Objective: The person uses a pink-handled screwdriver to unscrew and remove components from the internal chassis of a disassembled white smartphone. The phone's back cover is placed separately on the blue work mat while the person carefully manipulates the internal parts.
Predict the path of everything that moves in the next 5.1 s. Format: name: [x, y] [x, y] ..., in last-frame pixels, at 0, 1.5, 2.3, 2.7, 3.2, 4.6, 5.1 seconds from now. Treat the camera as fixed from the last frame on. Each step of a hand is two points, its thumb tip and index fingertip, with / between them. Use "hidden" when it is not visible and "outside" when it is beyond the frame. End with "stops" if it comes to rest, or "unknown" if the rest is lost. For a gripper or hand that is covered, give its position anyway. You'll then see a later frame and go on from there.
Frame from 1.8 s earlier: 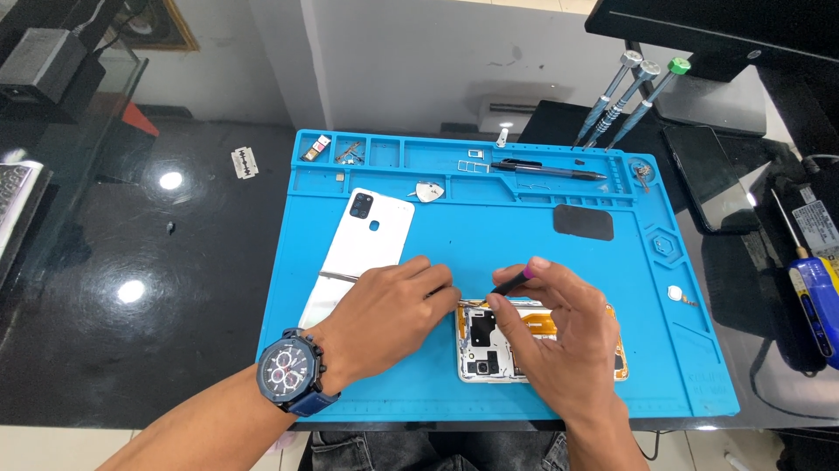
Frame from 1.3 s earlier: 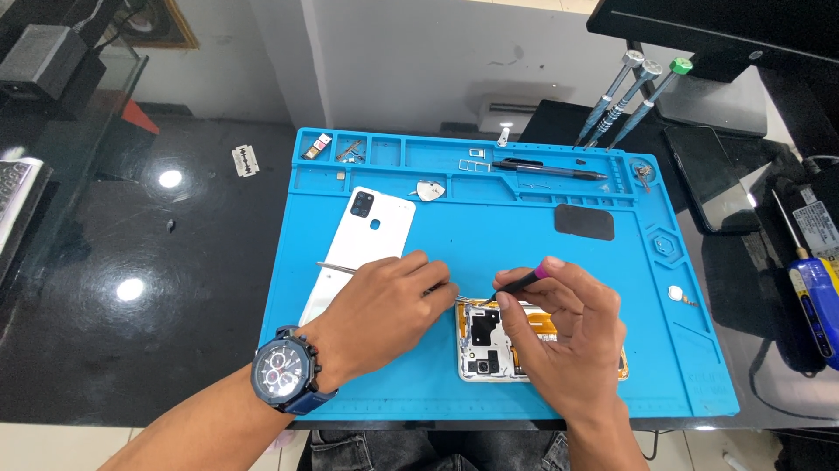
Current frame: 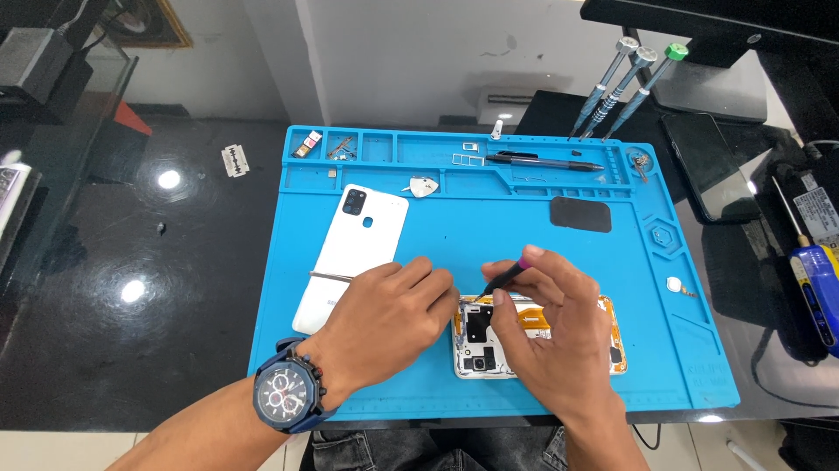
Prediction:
left hand: [446, 299]/[437, 303] [450, 299]/[436, 317] [443, 307]/[445, 310] [450, 312]/[454, 304] [443, 309]/[447, 307] [439, 307]/[442, 312] [436, 305]/[441, 313]

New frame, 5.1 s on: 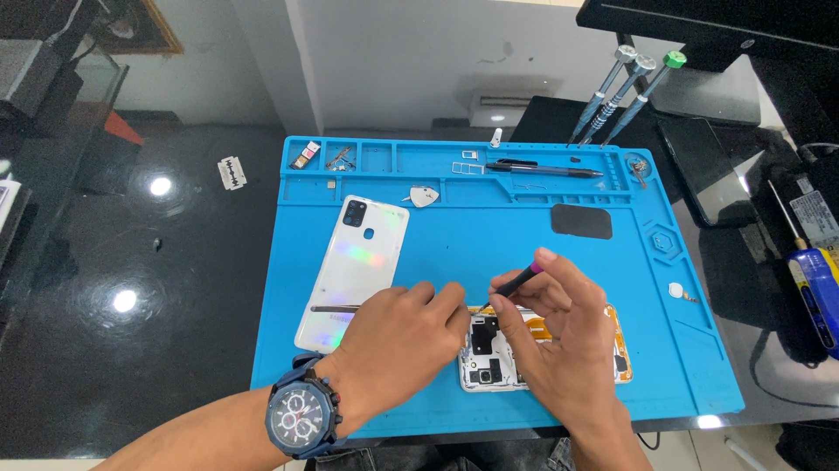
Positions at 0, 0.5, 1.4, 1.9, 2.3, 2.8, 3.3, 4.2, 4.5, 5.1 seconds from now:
black screwdriver with pink cap: [514, 284] [530, 283] [716, 344] [719, 351] [723, 354] [725, 358] [717, 354] [699, 349] stops
metal tweezers: [395, 309] [394, 306] [419, 285] [423, 283] [433, 277] [435, 280] [424, 265] [398, 277] [399, 274] [406, 270]
left hand: [439, 317]/[445, 324] [448, 320]/[450, 317] [458, 315]/[466, 316] [455, 305]/[461, 311] [472, 309]/[451, 314] [479, 314]/[458, 314] [462, 291]/[486, 270] [422, 300]/[447, 298] [422, 299]/[451, 296] [445, 300]/[456, 293]
right hand: [496, 307]/[540, 257] [509, 308]/[563, 257] [683, 346]/[782, 333] [686, 352]/[787, 339] [688, 353]/[793, 343] [689, 359]/[793, 349] [680, 352]/[783, 344] [674, 341]/[769, 328] stops

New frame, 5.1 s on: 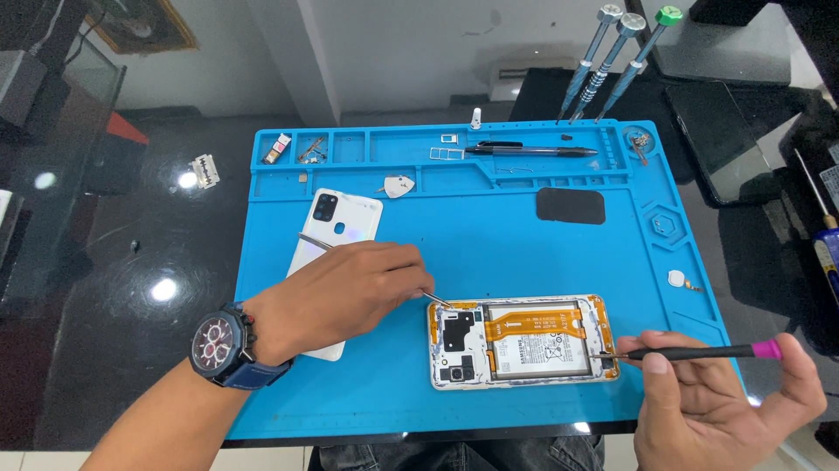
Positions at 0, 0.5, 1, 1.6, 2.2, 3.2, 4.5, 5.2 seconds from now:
black screwdriver with pink cap: [688, 352] [687, 352] [503, 298] [500, 297] [473, 286] [655, 328] [785, 372] [788, 377]
metal tweezers: [374, 268] [372, 270] [374, 271] [370, 270] [374, 272] [375, 268] [589, 200] [593, 199]
left hand: [415, 298]/[428, 290] [414, 295]/[426, 290] [420, 295]/[427, 294] [419, 296]/[423, 295] [422, 303]/[421, 298] [425, 298]/[428, 288] [644, 221]/[641, 216] [652, 219]/[660, 199]
right hand: [662, 344]/[763, 334] [662, 344]/[763, 334] [487, 315]/[545, 293] [481, 310]/[538, 279] [455, 315]/[502, 251] [613, 330]/[736, 336] [754, 373]/outside [763, 374]/outside

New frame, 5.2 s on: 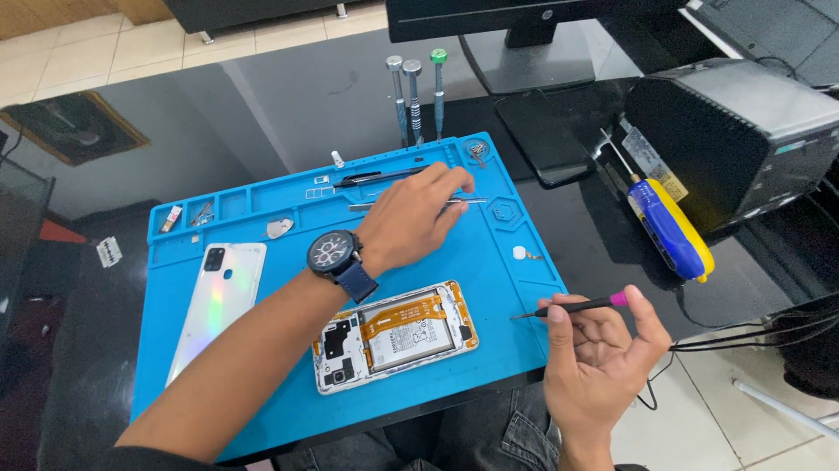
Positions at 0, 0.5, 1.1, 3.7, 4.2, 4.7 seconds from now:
black screwdriver with pink cap: [573, 307] [568, 311] [487, 308] [437, 339] [442, 342] [440, 345]
metal tweezers: [418, 203] [273, 271] [295, 319] hidden hidden [328, 337]
left hand: [465, 208]/[470, 191] [315, 285]/[321, 263] [359, 404]/[349, 308] unknown
right hand: [559, 310]/[626, 291] [555, 310]/[623, 296] [480, 308]/[519, 296] [437, 349]/[460, 322] [439, 355]/[468, 329] [437, 367]/[458, 327]

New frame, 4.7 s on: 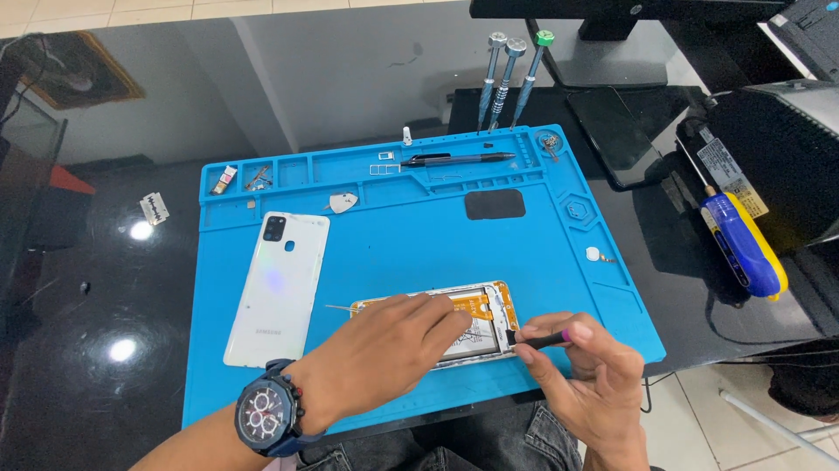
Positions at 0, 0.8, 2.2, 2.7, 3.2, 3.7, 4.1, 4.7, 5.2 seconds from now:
metal tweezers: [406, 321] [416, 325] [417, 329] [417, 332] [425, 335] [424, 342] [424, 346] stops
left hand: [451, 355]/[462, 330] [455, 362]/[464, 344] [455, 366]/[467, 342] [460, 351]/[465, 340] [466, 358]/[471, 344] [474, 356]/[468, 348] [474, 356]/[468, 351] [476, 353]/[465, 354] [473, 360]/[472, 348]
right hand: [529, 363]/[574, 327] [527, 354]/[565, 322] [507, 365]/[549, 333] [533, 358]/[566, 325] [522, 354]/[559, 326] [538, 356]/[568, 320] [538, 357]/[582, 301] [528, 352]/[568, 313] [540, 357]/[573, 315]

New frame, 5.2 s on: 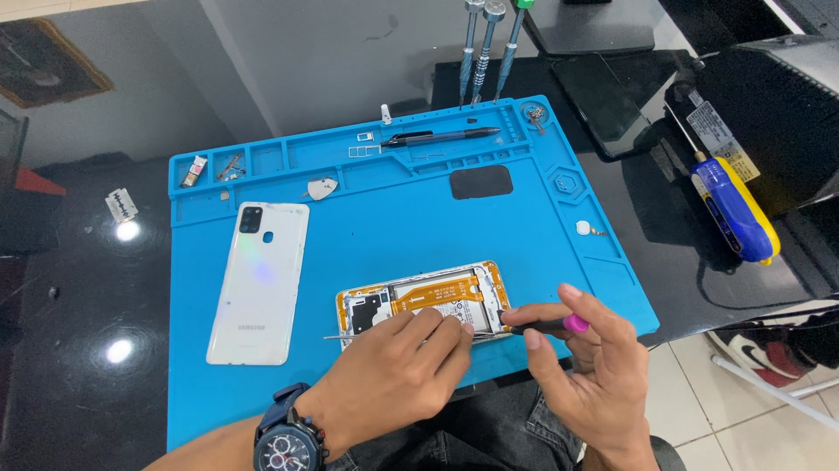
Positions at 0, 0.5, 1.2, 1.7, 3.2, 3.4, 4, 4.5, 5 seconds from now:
black screwdriver with pink cap: [544, 326] [533, 323] [531, 327] [538, 331] [544, 338] [540, 340] [547, 336] [558, 337] [642, 302]
metal tweezers: [414, 336] [414, 341] [417, 351] [418, 355] [418, 355] [414, 355] [414, 353] [416, 351] [408, 339]
left hand: [463, 344]/[462, 333] [461, 345]/[464, 332] [478, 364]/[471, 347] [475, 357]/[470, 349] [474, 356]/[472, 340] [476, 354]/[470, 342] [473, 346]/[470, 337] [472, 348]/[470, 335] [461, 344]/[465, 324]
right hand: [532, 338]/[564, 292] [521, 342]/[564, 310] [522, 339]/[552, 314] [532, 353]/[567, 323] [521, 340]/[575, 335] [516, 352]/[583, 346] [521, 349]/[587, 335] [531, 345]/[604, 336] [614, 303]/[708, 295]

